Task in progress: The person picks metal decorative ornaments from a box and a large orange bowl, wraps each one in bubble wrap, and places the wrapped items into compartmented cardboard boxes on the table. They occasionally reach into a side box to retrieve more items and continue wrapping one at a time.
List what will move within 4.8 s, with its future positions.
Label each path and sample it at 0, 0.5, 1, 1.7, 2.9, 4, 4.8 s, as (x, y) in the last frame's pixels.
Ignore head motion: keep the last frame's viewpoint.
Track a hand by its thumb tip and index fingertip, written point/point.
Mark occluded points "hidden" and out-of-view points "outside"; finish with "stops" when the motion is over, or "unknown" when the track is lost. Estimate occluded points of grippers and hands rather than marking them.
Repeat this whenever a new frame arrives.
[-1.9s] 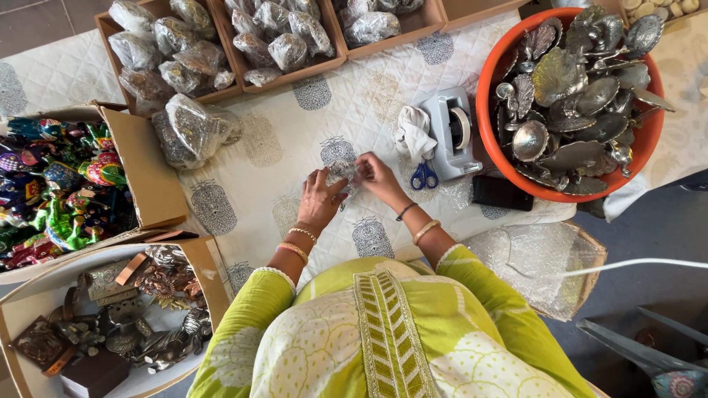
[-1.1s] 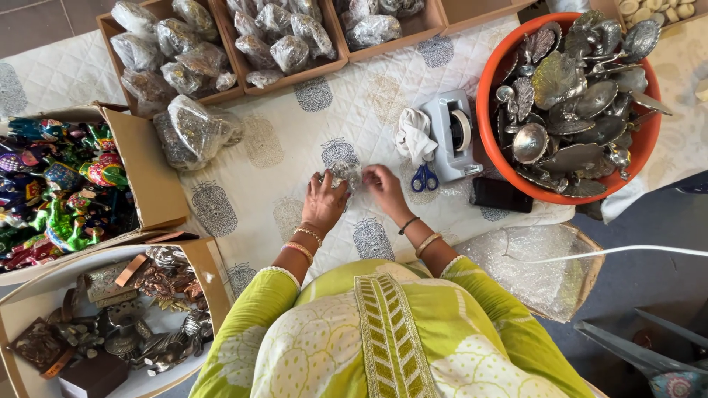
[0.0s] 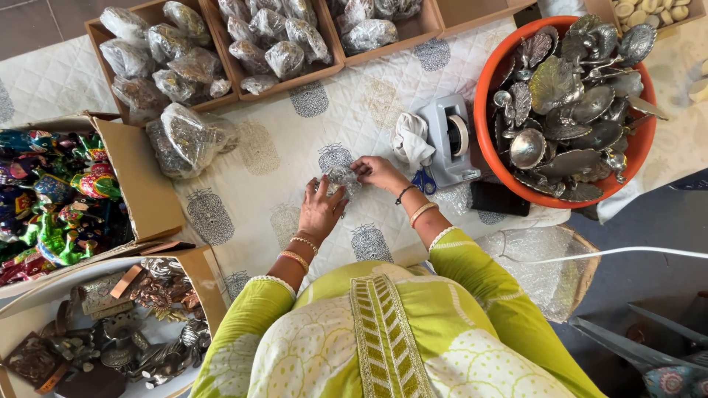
right hand: (359, 180)/(351, 169) (364, 181)/(349, 172) (372, 181)/(353, 180) (354, 179)/(353, 167) (367, 188)/(355, 180) (345, 207)/(346, 186) (345, 201)/(346, 189)

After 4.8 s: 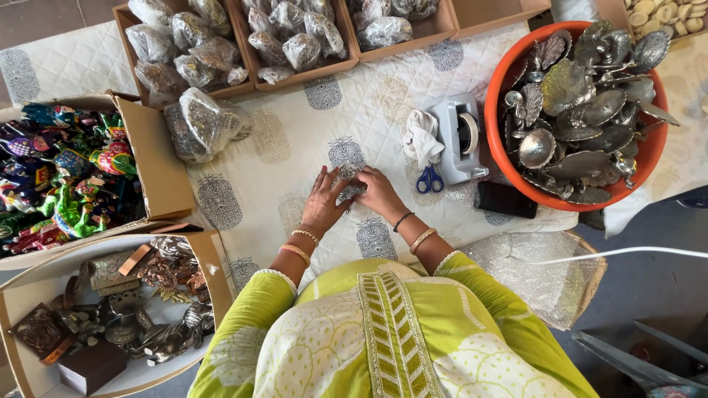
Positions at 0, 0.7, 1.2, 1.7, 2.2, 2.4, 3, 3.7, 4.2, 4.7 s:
right hand: (353, 196)/(355, 183) (418, 169)/(422, 162) (489, 166)/(490, 162) (489, 166)/(487, 165) (482, 184)/(486, 181) (475, 183)/(474, 184) (472, 182)/(473, 185) (440, 205)/(440, 205) (349, 188)/(354, 188) (345, 189)/(353, 179)

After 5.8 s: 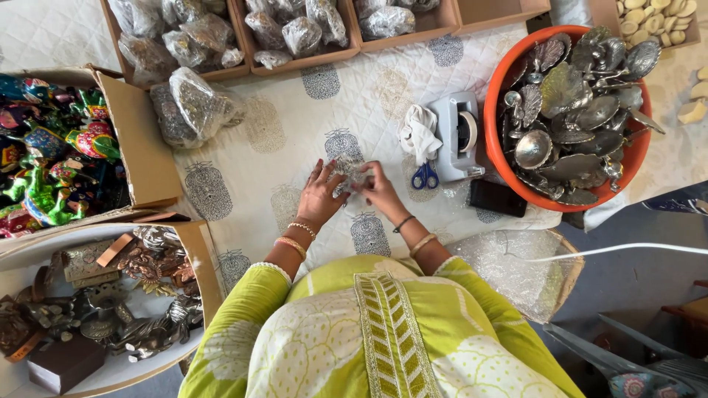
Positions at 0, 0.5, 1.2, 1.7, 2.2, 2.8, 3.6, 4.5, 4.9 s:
left hand: (346, 193)/(344, 178) (352, 197)/(348, 168) (352, 197)/(354, 170) (356, 184)/(357, 168) (357, 183)/(356, 163) (362, 195)/(363, 174) stops
right hand: (352, 186)/(362, 172) (369, 180)/(370, 163) (357, 167)/(353, 157) (363, 165)/(363, 160) (369, 174)/(361, 166) (365, 175)/(362, 161) (504, 161)/(504, 156) (484, 167)/(487, 167) (478, 182)/(484, 179)

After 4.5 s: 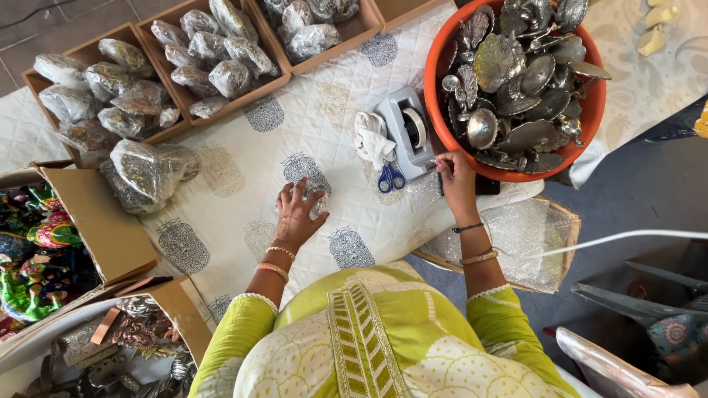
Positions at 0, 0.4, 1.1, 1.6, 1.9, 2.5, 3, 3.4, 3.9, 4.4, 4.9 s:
bubble-wrapped metal ornament: (308, 199) (307, 200) (310, 197) (310, 197) (311, 198) (312, 198) (312, 197) (313, 198) (313, 206) (321, 194) (318, 208)
left hand: (325, 216)/(322, 195) (326, 217)/(322, 195) (327, 215)/(322, 193) (328, 217)/(320, 193) (330, 216)/(314, 190) (327, 218)/(319, 191) (326, 215)/(317, 191) (326, 213)/(315, 191) (299, 200)/(291, 185) (280, 196)/(289, 186) (306, 210)/(306, 197)
right hand: (438, 159)/(440, 158) (439, 174)/(444, 169) (376, 200)/(376, 201) (327, 190)/(324, 187) (323, 190)/(325, 188) (325, 191)/(326, 180) (330, 194)/(323, 185) (328, 192)/(323, 183) (324, 223)/(321, 200) (335, 200)/(332, 186) (343, 199)/(328, 195)

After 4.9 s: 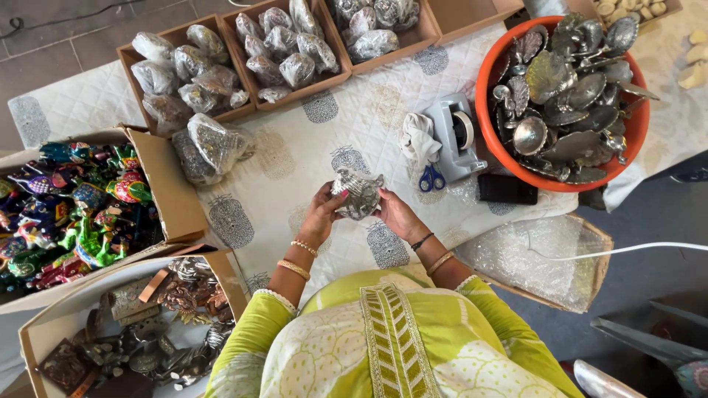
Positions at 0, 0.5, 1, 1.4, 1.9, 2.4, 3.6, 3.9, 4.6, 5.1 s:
bubble-wrapped metal ornament: (356, 193) (345, 204) (324, 204) (304, 209) (238, 201) (222, 192) (318, 158) (367, 152) (416, 31) (405, 31)
left hand: (346, 193)/(346, 182) (328, 202)/(331, 193) (305, 207)/(312, 194) (288, 213)/(289, 203) (244, 206)/(228, 205) (230, 195)/(203, 204) (322, 163)/(308, 157) (374, 159)/(358, 139) (330, 192)/(317, 172) (331, 194)/(318, 174)
right hand: (382, 187)/(366, 183) (378, 201)/(374, 191) (374, 200)/(370, 190) (378, 225)/(377, 221) (373, 235)/(373, 226) (373, 235)/(372, 227) (373, 206)/(372, 199) (383, 148)/(375, 139) (420, 44)/(415, 9) (421, 36)/(399, 18)

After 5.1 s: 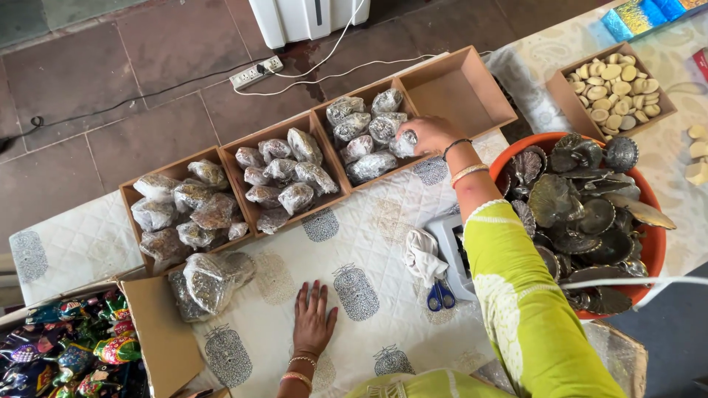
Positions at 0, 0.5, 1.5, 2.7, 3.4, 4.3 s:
right hand: (420, 153)/(398, 138) (410, 152)/(391, 137) (393, 121)/(390, 108) (387, 106)/(391, 91) (388, 109)/(387, 93) (390, 89)/(389, 91)

